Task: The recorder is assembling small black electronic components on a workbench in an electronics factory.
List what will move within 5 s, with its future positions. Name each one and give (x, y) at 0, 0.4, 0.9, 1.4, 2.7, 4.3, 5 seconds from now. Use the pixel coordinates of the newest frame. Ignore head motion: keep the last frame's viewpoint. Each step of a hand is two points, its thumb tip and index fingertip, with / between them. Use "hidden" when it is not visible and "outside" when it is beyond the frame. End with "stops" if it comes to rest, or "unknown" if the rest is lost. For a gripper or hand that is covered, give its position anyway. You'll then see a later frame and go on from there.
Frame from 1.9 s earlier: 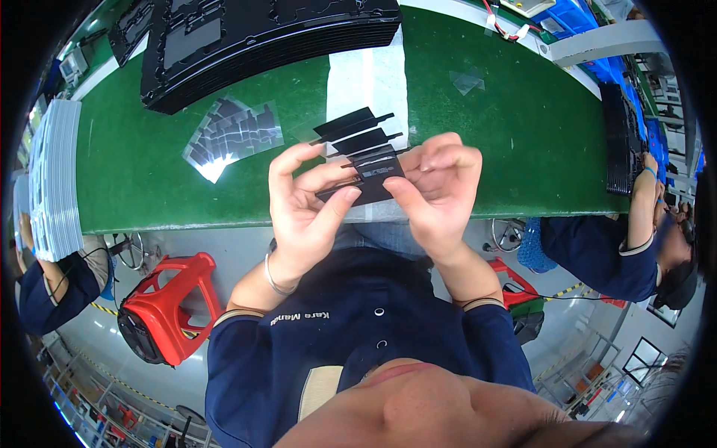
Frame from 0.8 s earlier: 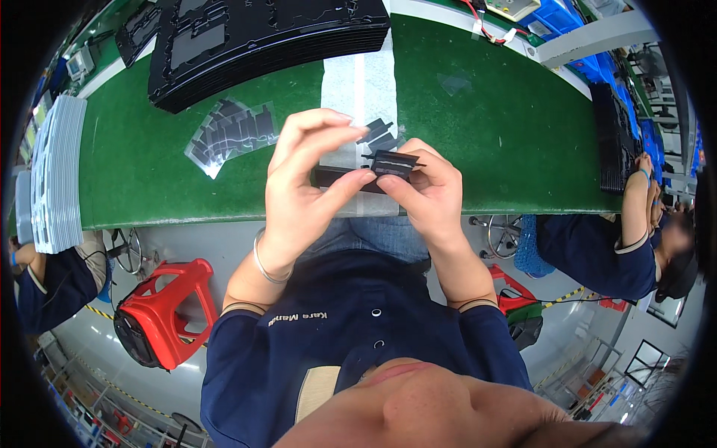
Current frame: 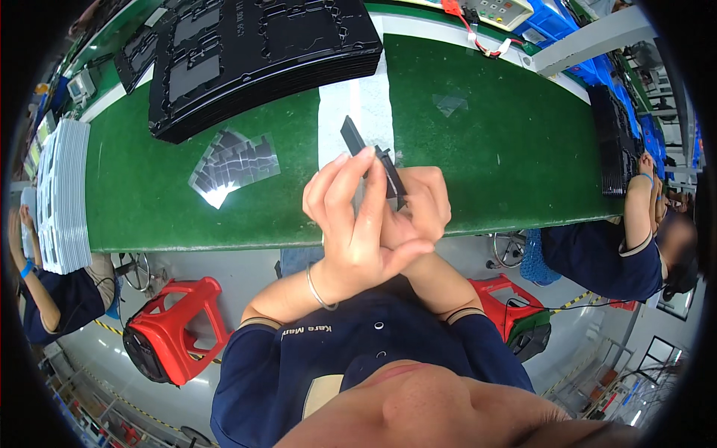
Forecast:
black L-shaped battery: (373, 160) (353, 200) (356, 202) (355, 205) (348, 202) (343, 193) (342, 182)
left hand: (424, 233)/(382, 170) (353, 206)/(324, 134) (344, 228)/(320, 150) (361, 225)/(316, 176) (322, 199)/(339, 187) (319, 189)/(340, 176) (334, 185)/(338, 160)
right hand: (368, 183)/(382, 168) (367, 197)/(391, 162) (385, 174)/(393, 153) (350, 209)/(376, 164) (372, 213)/(368, 162) (380, 159)/(376, 173) (370, 146)/(366, 150)

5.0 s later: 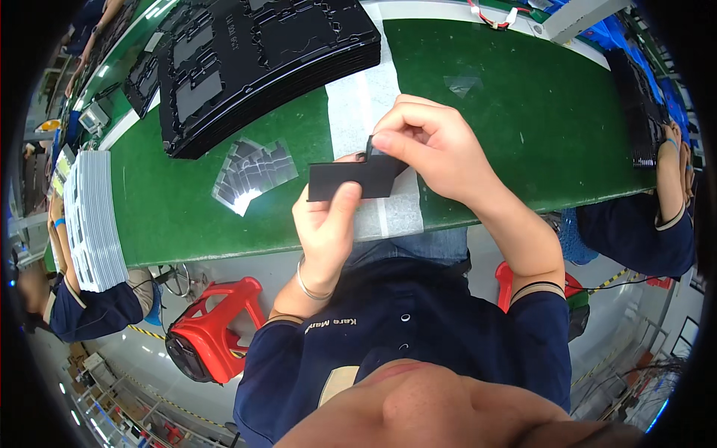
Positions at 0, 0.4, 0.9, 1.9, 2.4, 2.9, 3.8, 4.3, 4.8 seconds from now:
black L-shaped battery: (356, 179) (279, 116) (311, 29) (295, 38) stops
black L-shaped battery: (199, 96) (199, 96) (199, 96) (199, 96) (199, 96) (199, 98) (376, 153) (394, 178) (394, 182)
clear film strip with black stickers: (384, 155) (386, 158) (376, 214) (377, 161) (366, 149) stops
left hand: (349, 183)/(351, 157) (264, 133)/(250, 113) (304, 53)/(307, 36) (365, 167)/(371, 155) (187, 78)/(186, 76) (189, 105)/(175, 88) (357, 151)/(371, 168) (375, 177)/(375, 204) (373, 175)/(381, 205)
right hand: (379, 140)/(376, 144) (402, 226)/(388, 181) (393, 235)/(383, 229) (438, 101)/(441, 93) (439, 80)/(438, 61) (423, 101)/(418, 83) (388, 148)/(393, 143) (376, 143)/(387, 149) (401, 132)/(351, 135)

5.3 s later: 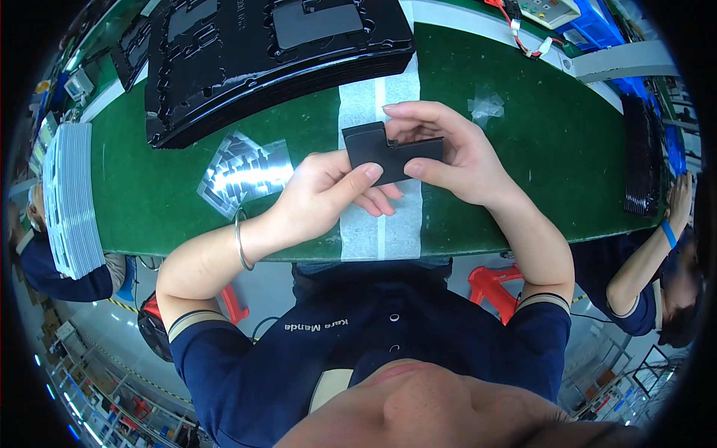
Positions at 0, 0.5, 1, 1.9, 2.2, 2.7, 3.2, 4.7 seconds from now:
black L-shaped battery: (388, 157) (391, 166) (392, 187) (452, 185) (447, 192) (442, 210) stops
clear film strip with black stickers: (374, 163) (374, 163) (374, 163) (386, 175) stops
left hand: (375, 165)/(391, 181) (379, 170)/(390, 193) (383, 188)/(382, 213) (356, 235)/(369, 192) (357, 235)/(369, 197) stops
right hand: (409, 171)/(385, 114) (404, 180)/(385, 113) (398, 180)/(376, 136) (456, 223)/(439, 167) (456, 225)/(433, 165) (445, 234)/(424, 178) stops

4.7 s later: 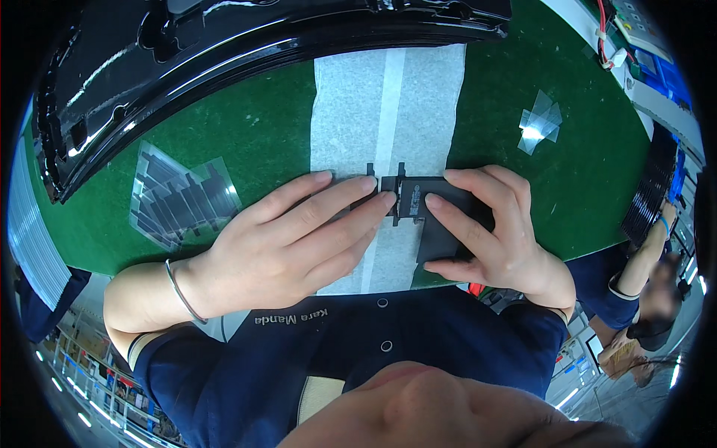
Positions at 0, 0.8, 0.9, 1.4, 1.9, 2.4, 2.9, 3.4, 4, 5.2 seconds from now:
black L-shaped battery: (443, 215) (450, 221) (461, 221) (373, 217) (348, 195) (366, 333) (372, 322) (411, 308) (417, 275) (375, 314)
clear film strip with black stickers: (382, 192) (399, 190) (400, 196) (449, 141) (437, 164) (457, 170) stops
left hand: (338, 267)/(358, 225) (348, 259)/(368, 227) (341, 265)/(378, 239) (361, 224)/(334, 93) (334, 202)/(292, 83) (362, 345)/(345, 367) (359, 336)/(365, 343) (383, 303)/(373, 332) (443, 335)/(421, 301) (382, 292)/(344, 318)
right hand: (445, 261)/(434, 202) (448, 251)/(447, 189) (460, 223)/(469, 183) (397, 215)/(416, 154) (475, 163)/(494, 160) (395, 312)/(409, 308) (379, 303)/(397, 306) (385, 291)/(409, 297) (401, 275)/(431, 286) (405, 287)/(431, 319)

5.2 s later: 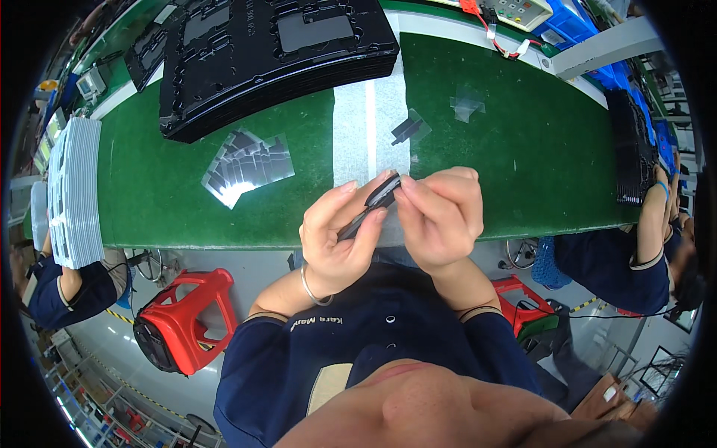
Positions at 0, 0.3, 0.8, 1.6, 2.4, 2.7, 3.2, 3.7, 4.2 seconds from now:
left hand: (379, 211)/(345, 181) (372, 208)/(334, 168) (359, 200)/(325, 145) (344, 205)/(355, 192) (349, 204)/(354, 187) (340, 194)/(350, 178) (353, 202)/(361, 185) (348, 198)/(354, 181) (350, 199)/(355, 178)
right hand: (391, 192)/(403, 180) (407, 192)/(410, 163) (405, 178)/(415, 178) (386, 218)/(377, 169) (398, 179)/(399, 179) (401, 165)/(396, 166) (393, 166)/(387, 173) (389, 165)/(386, 168) (392, 162)/(385, 165)

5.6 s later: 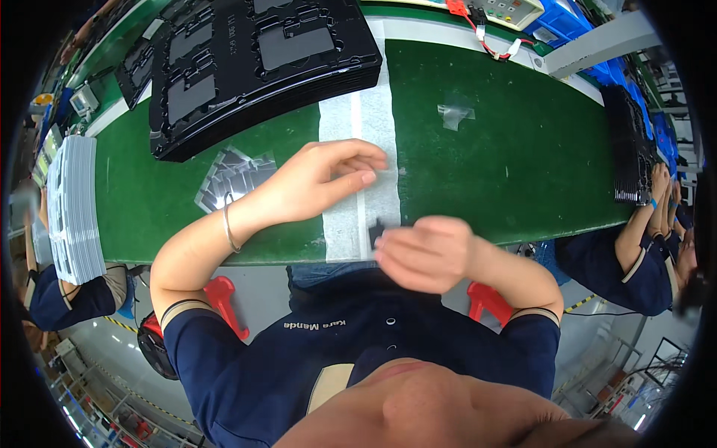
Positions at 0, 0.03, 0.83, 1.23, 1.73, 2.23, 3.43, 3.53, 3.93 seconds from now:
black L-shaped battery: (272, 4) (272, 4) (272, 4) (272, 4) (272, 4) outside (372, 203) (372, 206) (369, 212)
clear film strip with black stickers: (380, 232) (381, 218) (378, 208) (361, 177) (360, 169) (360, 169) hidden hidden hidden
left hand: (364, 178)/(377, 167) (368, 176)/(381, 167) (367, 206)/(366, 176) (354, 178)/(359, 155) (305, 75)/(315, 61) outside (357, 189)/(338, 206) (359, 192)/(336, 206) (360, 201)/(343, 211)
right hand: (394, 258)/(388, 254) (397, 248)/(392, 243) (393, 184)/(400, 179) (447, 103)/(463, 94) (443, 110)/(453, 98) (443, 109)/(450, 97) (357, 158)/(363, 170) (358, 163)/(367, 174) (365, 170)/(370, 176)

